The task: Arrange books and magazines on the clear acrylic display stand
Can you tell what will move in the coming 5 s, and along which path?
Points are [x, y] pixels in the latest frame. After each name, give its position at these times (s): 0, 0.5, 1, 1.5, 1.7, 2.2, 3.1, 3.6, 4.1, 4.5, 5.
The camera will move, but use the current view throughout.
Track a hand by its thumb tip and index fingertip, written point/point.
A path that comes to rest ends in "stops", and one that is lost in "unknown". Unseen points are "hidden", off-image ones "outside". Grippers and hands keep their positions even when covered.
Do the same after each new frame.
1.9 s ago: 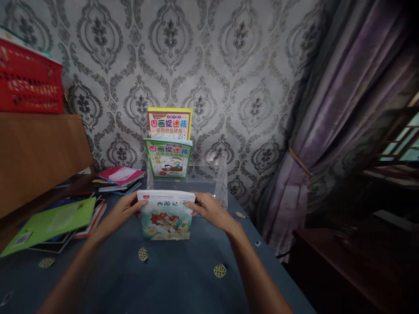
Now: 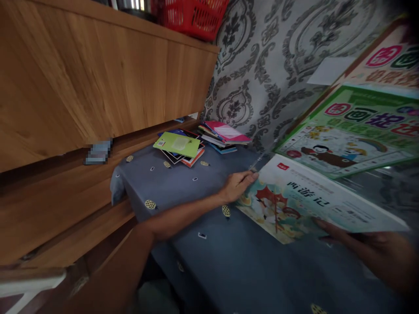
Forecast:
white Journey to the West book: [298, 202] [301, 207] [306, 206] [315, 203] [348, 187] outside [373, 131] [369, 132] [368, 132] [365, 132] [364, 132]
left hand: [259, 173]/[248, 186] [259, 174]/[246, 186] [263, 177]/[251, 187] [281, 175]/[264, 183] [304, 158]/[277, 167] outside/[354, 96] [320, 111]/[303, 123] [317, 116]/[304, 123] [319, 114]/[305, 122] [318, 113]/[306, 122] [315, 114]/[304, 123]
right hand: [312, 220]/[319, 234] [313, 223]/[316, 235] [324, 221]/[304, 211] [319, 220]/[302, 216] [340, 201]/[324, 202] outside [376, 153]/[381, 157] [375, 154]/[371, 155] [370, 149]/[357, 151] [370, 154]/[355, 150] [368, 154]/[357, 148]

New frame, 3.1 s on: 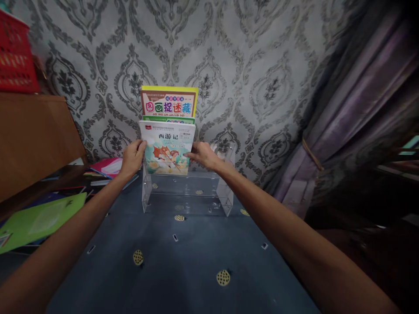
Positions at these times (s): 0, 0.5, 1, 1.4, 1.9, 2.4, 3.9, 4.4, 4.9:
green book with guitar boy cover: [38, 222] [38, 222] [38, 222] [38, 222] [38, 222] [38, 222] [40, 222] [135, 266] [158, 281]
left hand: [146, 142]/[145, 150] [148, 144]/[147, 150] [147, 143]/[146, 149] [146, 143]/[147, 148] [145, 143]/[147, 149] [145, 144]/[147, 151] [70, 224]/[69, 214] [158, 288]/[165, 264] [147, 265]/[149, 246]
right hand: [183, 154]/[186, 155] [184, 155]/[185, 155] [180, 153]/[180, 154] [183, 155]/[180, 154] [182, 155]/[180, 153] [184, 156]/[181, 154] [168, 241]/[161, 241] [168, 243]/[160, 238] [166, 247]/[159, 247]

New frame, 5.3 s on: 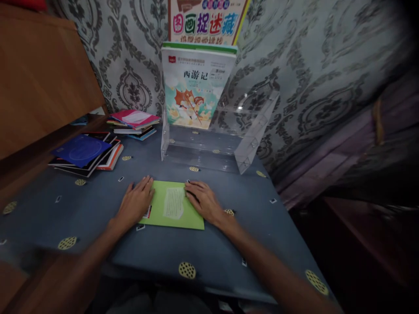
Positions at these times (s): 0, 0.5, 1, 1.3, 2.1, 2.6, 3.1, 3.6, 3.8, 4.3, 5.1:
green book with guitar boy cover: [173, 205] [177, 212] [175, 219] [187, 228] [186, 203] [184, 202] [184, 200] [182, 204] [179, 203] [178, 198] [171, 187]
left hand: [151, 190]/[154, 180] [171, 230]/[170, 200] [165, 216]/[163, 214] [160, 188]/[151, 200] [167, 183]/[170, 177] [168, 185]/[171, 178] [199, 242]/[210, 232] [172, 202]/[171, 186] [171, 194]/[169, 180] [172, 174]/[171, 177] [159, 163]/[163, 168]
right hand: [187, 194]/[181, 189] [191, 202]/[186, 193] [198, 197]/[189, 198] [205, 198]/[193, 194] [188, 186]/[186, 186] [191, 183]/[188, 172] [195, 183]/[188, 174] [196, 209]/[191, 197] [195, 213]/[190, 199] [191, 208]/[193, 189] [193, 173]/[183, 178]

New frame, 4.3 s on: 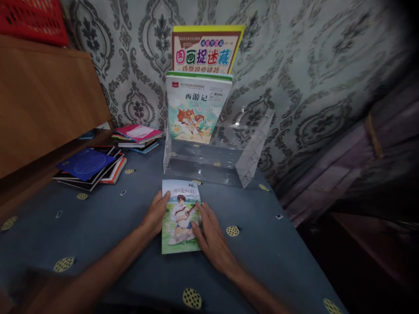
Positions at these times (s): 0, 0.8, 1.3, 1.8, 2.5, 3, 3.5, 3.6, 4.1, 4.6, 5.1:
green book with guitar boy cover: [181, 216] [175, 207] [177, 210] [176, 212] [175, 220] [173, 221] [175, 222] [175, 222] [179, 234] [166, 229] [172, 213]
left hand: [174, 190]/[172, 192] [161, 178]/[165, 184] [162, 178]/[168, 187] [162, 178]/[166, 188] unknown
right hand: [193, 226]/[195, 206] [195, 189]/[185, 194] [196, 192]/[184, 197] [196, 192]/[184, 197] [191, 201]/[181, 203] [190, 203]/[182, 203] [193, 201]/[190, 197] [192, 201]/[190, 197] [192, 202]/[190, 202] [187, 206]/[179, 202] [189, 207]/[183, 202]

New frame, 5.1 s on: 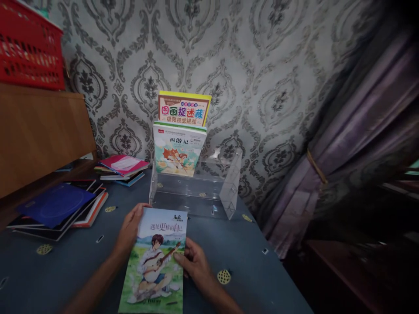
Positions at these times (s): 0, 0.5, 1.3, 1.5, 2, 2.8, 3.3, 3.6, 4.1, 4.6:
green book with guitar boy cover: [156, 261] [168, 218] [169, 221] [169, 221] [168, 221] [168, 222] [170, 221] [170, 221] [174, 210] [172, 187]
left hand: [146, 205]/[150, 209] [159, 218]/[157, 208] [156, 231]/[156, 228] [157, 231]/[157, 225] [156, 231]/[157, 226] [156, 232]/[155, 228] [158, 229]/[159, 222] [157, 230]/[158, 224] [158, 215]/[157, 216] [158, 187]/[161, 181]
right hand: [175, 253]/[169, 244] [186, 220]/[179, 216] [185, 234]/[181, 234] [185, 234]/[181, 233] [185, 234]/[182, 236] [184, 235]/[180, 237] [186, 233]/[182, 236] [185, 234]/[181, 236] [187, 219]/[184, 221] [195, 190]/[187, 182]

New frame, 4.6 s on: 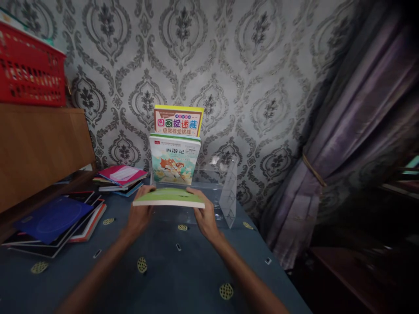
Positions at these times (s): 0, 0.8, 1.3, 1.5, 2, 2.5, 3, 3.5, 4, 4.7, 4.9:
green book with guitar boy cover: [169, 197] [173, 180] [174, 161] [173, 162] [173, 158] [172, 161] stops
left hand: [155, 197]/[158, 192] [156, 176]/[160, 169] [157, 164]/[157, 163] [156, 164]/[155, 164] [156, 164]/[154, 164] [153, 161]/[153, 156] [154, 165]/[154, 164] [152, 165]/[153, 163] [152, 166]/[153, 164] [112, 208]/[109, 197] [88, 219]/[69, 213]
right hand: [191, 199]/[184, 191] [194, 178]/[189, 168] [190, 166]/[186, 164] [189, 165]/[188, 166] [188, 165]/[187, 160] [189, 163]/[188, 156] [193, 167]/[193, 163] [195, 169]/[192, 168] [195, 169]/[191, 165] [186, 209]/[180, 197] [173, 239]/[162, 230]

